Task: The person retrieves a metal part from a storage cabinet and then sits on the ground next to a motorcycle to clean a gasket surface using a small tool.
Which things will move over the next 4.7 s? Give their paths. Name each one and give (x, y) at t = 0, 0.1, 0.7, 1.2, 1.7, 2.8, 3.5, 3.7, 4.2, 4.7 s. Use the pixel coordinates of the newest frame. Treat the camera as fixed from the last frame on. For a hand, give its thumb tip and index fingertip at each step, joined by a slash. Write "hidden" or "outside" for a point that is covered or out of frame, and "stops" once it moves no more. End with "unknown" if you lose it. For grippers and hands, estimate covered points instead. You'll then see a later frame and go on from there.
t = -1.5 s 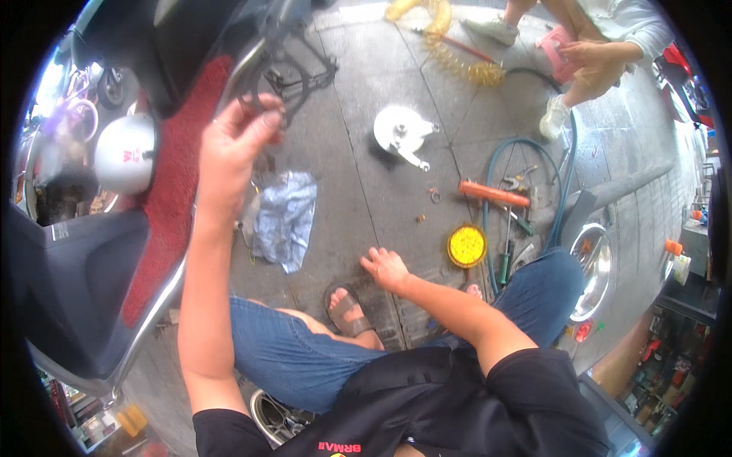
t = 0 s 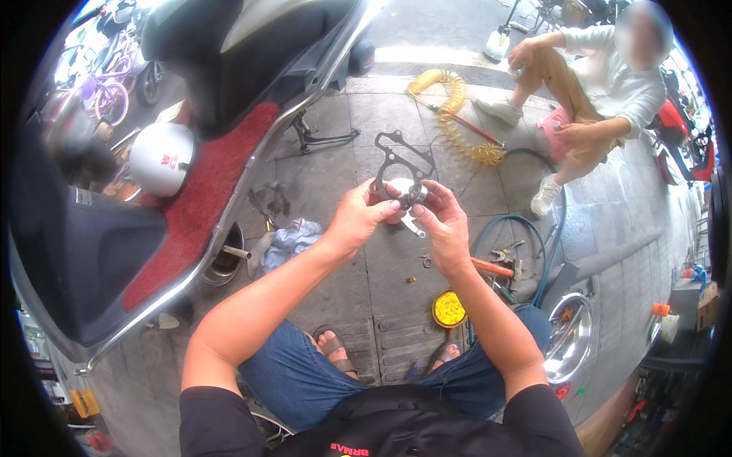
dark metal gasket: (403, 167) (407, 167) (378, 172) (392, 178) (391, 178) (382, 212) (388, 199) (393, 197) (397, 190) (399, 183)
small round metal bearing: (420, 193) (425, 193) (421, 203) (425, 200) (421, 197) (420, 220) (421, 212) (426, 206) (432, 201) (439, 191)
left hand: (397, 202)/(397, 192) (401, 202)/(399, 189) (380, 200)/(381, 191) (397, 206)/(403, 197) (381, 199)/(388, 193) (384, 193)/(386, 200) (371, 164)/(375, 170) (377, 172)/(381, 179) (365, 170)/(368, 180) (375, 190)/(374, 190)
right hand: (417, 207)/(423, 183) (419, 210)/(426, 185) (405, 219)/(409, 190) (416, 216)/(418, 190) (414, 212)/(416, 188) (423, 232)/(417, 206) (424, 225)/(418, 204) (428, 218)/(422, 198) (433, 211)/(428, 192) (440, 200)/(436, 186)

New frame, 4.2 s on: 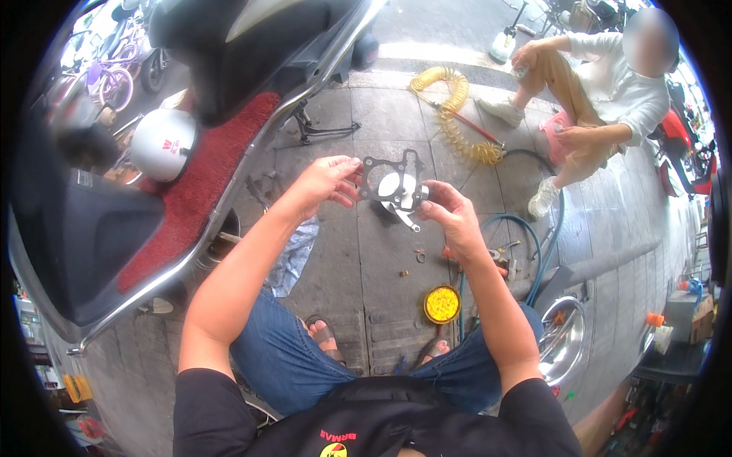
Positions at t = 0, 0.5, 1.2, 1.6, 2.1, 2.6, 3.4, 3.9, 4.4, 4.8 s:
dark metal gasket: (391, 183) (393, 175) (402, 164) (404, 169) (399, 170) (394, 174) (337, 159) (329, 137) (365, 133) (370, 167)
small round metal bearing: (423, 193) (432, 185) (423, 187) (421, 187) (419, 185) (418, 187) (379, 255) (367, 276) stops
left hand: (360, 162)/(364, 171) (369, 182)/(369, 181) (394, 191)/(391, 187) (400, 195)/(397, 191) (396, 194)/(394, 193) (396, 197)/(399, 190) (331, 180)/(334, 166) (318, 157)/(321, 151) (323, 110)/(341, 112) (360, 93)/(376, 101)
right hand: (426, 205)/(422, 186) (433, 194)/(431, 180) (421, 199)/(424, 179) (422, 200)/(424, 181) (420, 198)/(421, 181) (418, 201)/(418, 182) (360, 272)/(363, 262) (373, 156)/(375, 152) (333, 198)/(352, 165) (375, 162)/(360, 167)

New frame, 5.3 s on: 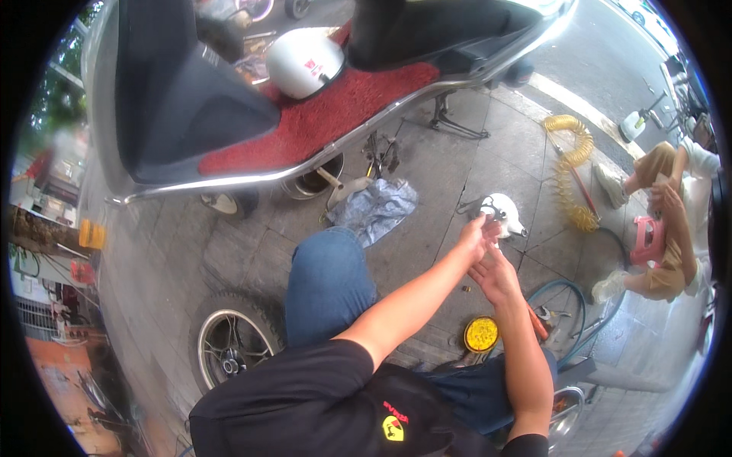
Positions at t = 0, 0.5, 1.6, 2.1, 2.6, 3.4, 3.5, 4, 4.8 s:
dark metal gasket: (478, 210) (456, 250) hidden (401, 262) hidden hidden hidden hidden hidden
blue-grey rag: (375, 209) (375, 209) (391, 227) (355, 230) (360, 257) stops
black plastic cover: (573, 373) (573, 373) (573, 373) (573, 373) (573, 373) (573, 373) (576, 370) (569, 372) (583, 360)
left hand: (483, 211)/(492, 217) (466, 239)/(467, 246) (400, 232)/(405, 238) (335, 228)/(327, 225) (341, 204)/(346, 190) (392, 211)/(396, 198) (383, 211)/(386, 199) (376, 238)/(383, 221) (346, 193)/(353, 177)
right hand: (495, 243)/(482, 242) (489, 246)/(486, 242) (421, 253)/(418, 240) (410, 298)/(410, 292) (526, 264)/(526, 256) (567, 377)/(567, 376) (577, 376)/(578, 375) (592, 374)/(592, 372) (567, 380)/(566, 380)

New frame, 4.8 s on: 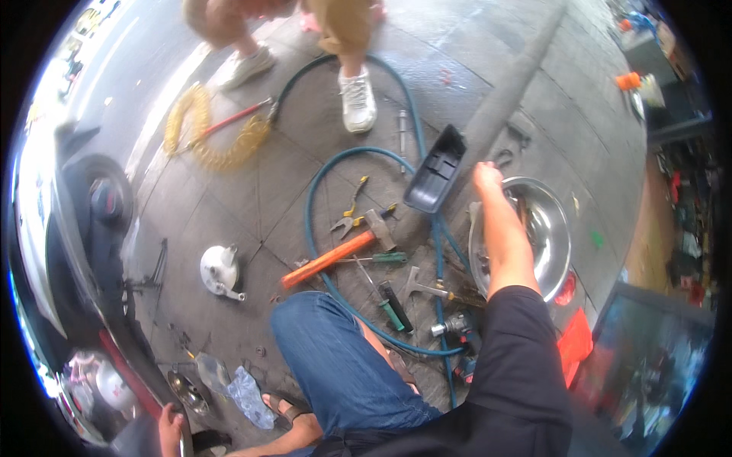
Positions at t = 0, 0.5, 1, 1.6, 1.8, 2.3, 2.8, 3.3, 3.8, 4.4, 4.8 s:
dark metal gasket: hidden hidden hidden (251, 370) (251, 370) (251, 370) (251, 370) (244, 366) (171, 368) (152, 360) (161, 340)
black-handled scissors: (501, 159) (515, 147) (527, 136) (440, 173) (343, 272) (290, 368) (284, 355) (289, 355) (223, 333) (199, 324) (205, 310)
left hand: (180, 420)/(174, 406) (181, 431)/(173, 422) (196, 443)/(189, 436) (243, 379)/(238, 370) (253, 367)/(242, 358) (253, 369)/(244, 364) (256, 369)/(247, 366) (248, 368)/(244, 366) (172, 362)/(173, 352) (168, 357)/(176, 346) (174, 339)/(182, 331)
right hand: (479, 173)/(481, 172) (492, 165)/(493, 167) (523, 145)/(527, 138) (470, 156)/(468, 150) (341, 267)/(341, 255) (272, 360)/(277, 350) (299, 364)/(280, 352) (299, 366)/(283, 346) (214, 362)/(218, 330) (188, 348)/(188, 319) (192, 334)/(194, 305)

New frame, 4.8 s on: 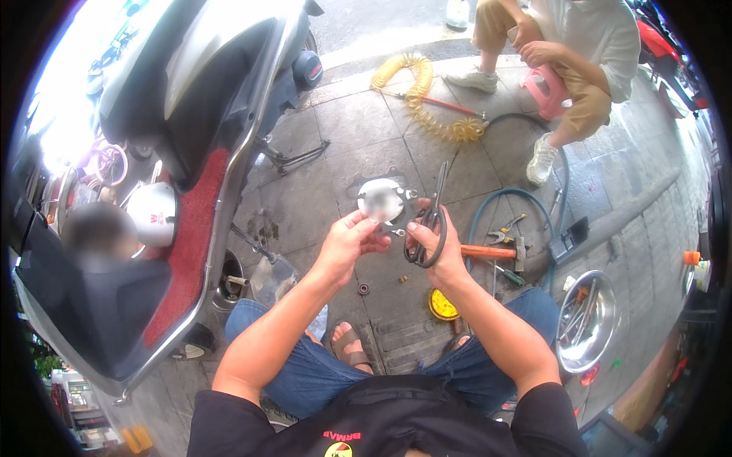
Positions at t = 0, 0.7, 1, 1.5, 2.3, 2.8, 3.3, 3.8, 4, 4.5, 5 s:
dark metal gasket: (387, 206) (380, 201) (382, 203) (379, 205) (356, 174) (363, 178) (364, 178) (364, 182) (365, 182) stops
black-handled scissors: (435, 215) (432, 216) (428, 221) (424, 224) (400, 238) (401, 238) (403, 233) (408, 235) (409, 234) (408, 237) (412, 239)
left hand: (375, 216)/(384, 216) (369, 209)/(377, 211) (369, 207)/(379, 209) (367, 203)/(373, 208) (345, 176)/(350, 177) (356, 185)/(358, 181) (369, 195)/(371, 189) (382, 205)/(385, 198) (382, 206)/(386, 199) (384, 209)/(388, 202) (387, 211)/(391, 202)
right hand: (412, 224)/(421, 204) (410, 227)/(419, 206) (406, 235)/(414, 213) (405, 237)/(411, 216) (396, 249)/(391, 243) (395, 246)/(390, 241) (401, 241)/(394, 241) (399, 244)/(398, 241) (395, 252)/(399, 240) stops

